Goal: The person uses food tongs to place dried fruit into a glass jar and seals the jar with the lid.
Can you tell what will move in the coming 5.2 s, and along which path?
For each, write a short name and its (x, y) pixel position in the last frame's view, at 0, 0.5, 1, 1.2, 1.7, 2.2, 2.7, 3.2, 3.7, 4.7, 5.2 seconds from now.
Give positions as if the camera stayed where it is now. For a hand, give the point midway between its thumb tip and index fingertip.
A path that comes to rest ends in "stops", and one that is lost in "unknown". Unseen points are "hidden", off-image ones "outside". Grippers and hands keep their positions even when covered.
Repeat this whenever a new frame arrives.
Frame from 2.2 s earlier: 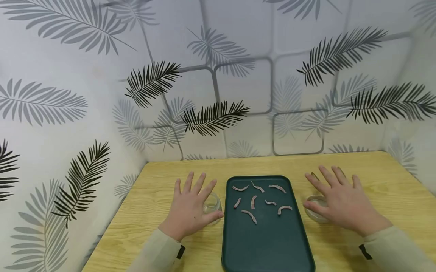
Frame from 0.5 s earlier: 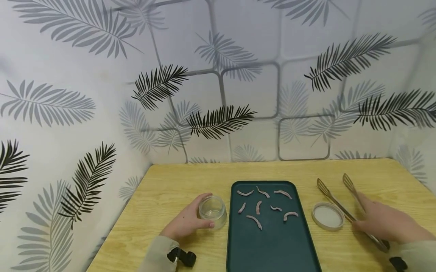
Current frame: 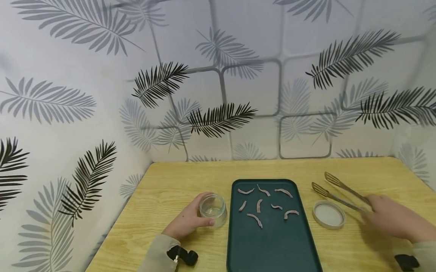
metal food tongs: (338, 202) (319, 192) (308, 194) (307, 194) (287, 192) (259, 191) (244, 194) (253, 194) (275, 188) (288, 191) (276, 187)
arched dried fruit strip: (284, 191) (284, 191) (284, 191) (282, 190) (265, 189) (232, 191) (213, 209) hidden hidden hidden hidden

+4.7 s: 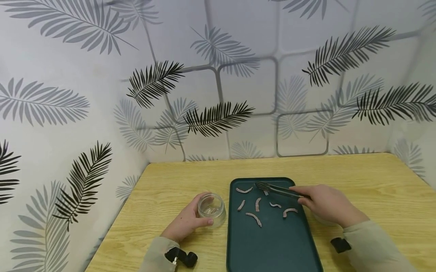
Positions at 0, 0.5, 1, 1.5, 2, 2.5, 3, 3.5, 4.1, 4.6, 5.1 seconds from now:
metal food tongs: (286, 190) (275, 187) (246, 197) (241, 199) (251, 194) (268, 191) (273, 194) (272, 193) (265, 198) (259, 196) (246, 207)
wavy tapered dried fruit strip: (263, 189) (254, 187) (224, 196) (212, 209) hidden hidden hidden hidden hidden hidden hidden
curved dried fruit strip: (244, 191) (244, 191) (244, 191) (244, 191) (244, 191) (244, 191) (242, 189) (239, 193) (235, 190) (225, 185) (212, 201)
right hand: (288, 191) (281, 188) (259, 197) (252, 199) (260, 194) (274, 192) (277, 194) (277, 193) (271, 197) (267, 195) (257, 205)

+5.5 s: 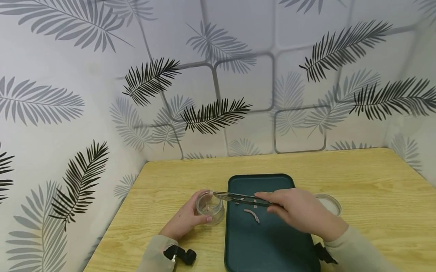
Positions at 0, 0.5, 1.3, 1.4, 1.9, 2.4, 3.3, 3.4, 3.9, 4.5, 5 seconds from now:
metal food tongs: (247, 199) (259, 194) (268, 199) (269, 199) (268, 196) (256, 194) (260, 199) (264, 200) (272, 205) (268, 196) (245, 192)
short dried fruit strip: (240, 201) (240, 201) (240, 201) (239, 201) (237, 195) (252, 229) stops
long dried fruit strip: (253, 214) (253, 214) (253, 214) (253, 214) (253, 214) (253, 214) (253, 214) (253, 214) (256, 213) (249, 204) (223, 193)
right hand: (258, 198) (268, 193) (275, 196) (276, 197) (275, 194) (266, 195) (269, 197) (272, 198) (280, 201) (276, 194) (256, 192)

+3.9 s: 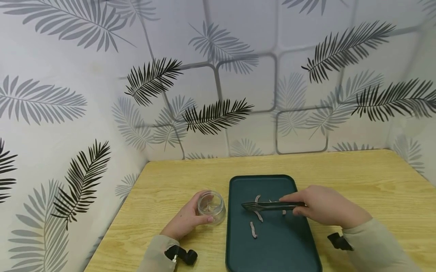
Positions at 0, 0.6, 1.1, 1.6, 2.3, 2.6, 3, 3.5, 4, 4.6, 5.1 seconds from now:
metal food tongs: (274, 206) (269, 197) (246, 193) (233, 194) (261, 196) (274, 200) (283, 202) (284, 202) (284, 201) (284, 200) (280, 191)
long dried fruit strip: (258, 214) (250, 205) (224, 194) (213, 201) hidden hidden hidden hidden hidden hidden hidden
thick hooked dried fruit strip: (257, 200) (257, 200) (257, 200) (257, 200) (257, 200) (257, 200) (257, 200) (257, 200) (255, 198) (252, 192) (253, 193)
right hand: (281, 202) (277, 195) (258, 193) (245, 193) (270, 196) (281, 198) (290, 199) (290, 198) (290, 198) (290, 197) (285, 191)

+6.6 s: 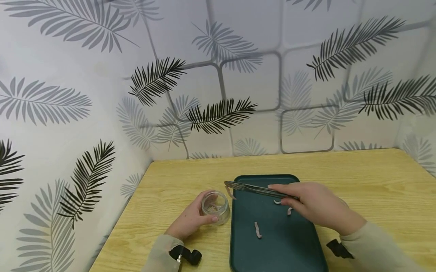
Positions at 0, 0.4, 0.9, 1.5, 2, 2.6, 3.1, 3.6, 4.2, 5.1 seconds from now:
metal food tongs: (259, 190) (247, 192) (246, 196) (264, 200) (284, 218) (287, 225) (287, 228) (287, 226) (282, 214) (256, 199)
short dried fruit strip: (258, 230) (258, 230) (258, 230) (258, 230) (258, 230) (258, 230) (254, 231) (252, 229) (247, 214) (221, 195)
thick hooked dried fruit strip: (230, 193) (218, 195) (215, 202) hidden hidden hidden hidden hidden hidden hidden
right hand: (271, 191) (259, 191) (259, 195) (276, 198) (293, 211) (297, 217) (297, 221) (296, 220) (295, 210) (268, 197)

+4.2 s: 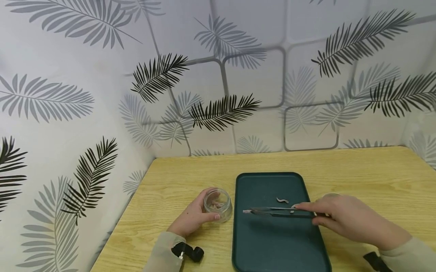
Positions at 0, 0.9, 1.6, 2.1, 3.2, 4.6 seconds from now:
metal food tongs: (285, 212) (259, 197) (258, 196) (276, 194) (312, 201) (297, 197)
short dried fruit strip: (249, 212) (223, 192) (218, 204) hidden hidden hidden
thin wavy dried fruit strip: (283, 200) (283, 200) (283, 200) (283, 200) (283, 200) (267, 193)
right hand: (298, 209) (271, 195) (269, 195) (287, 194) (317, 199) (305, 195)

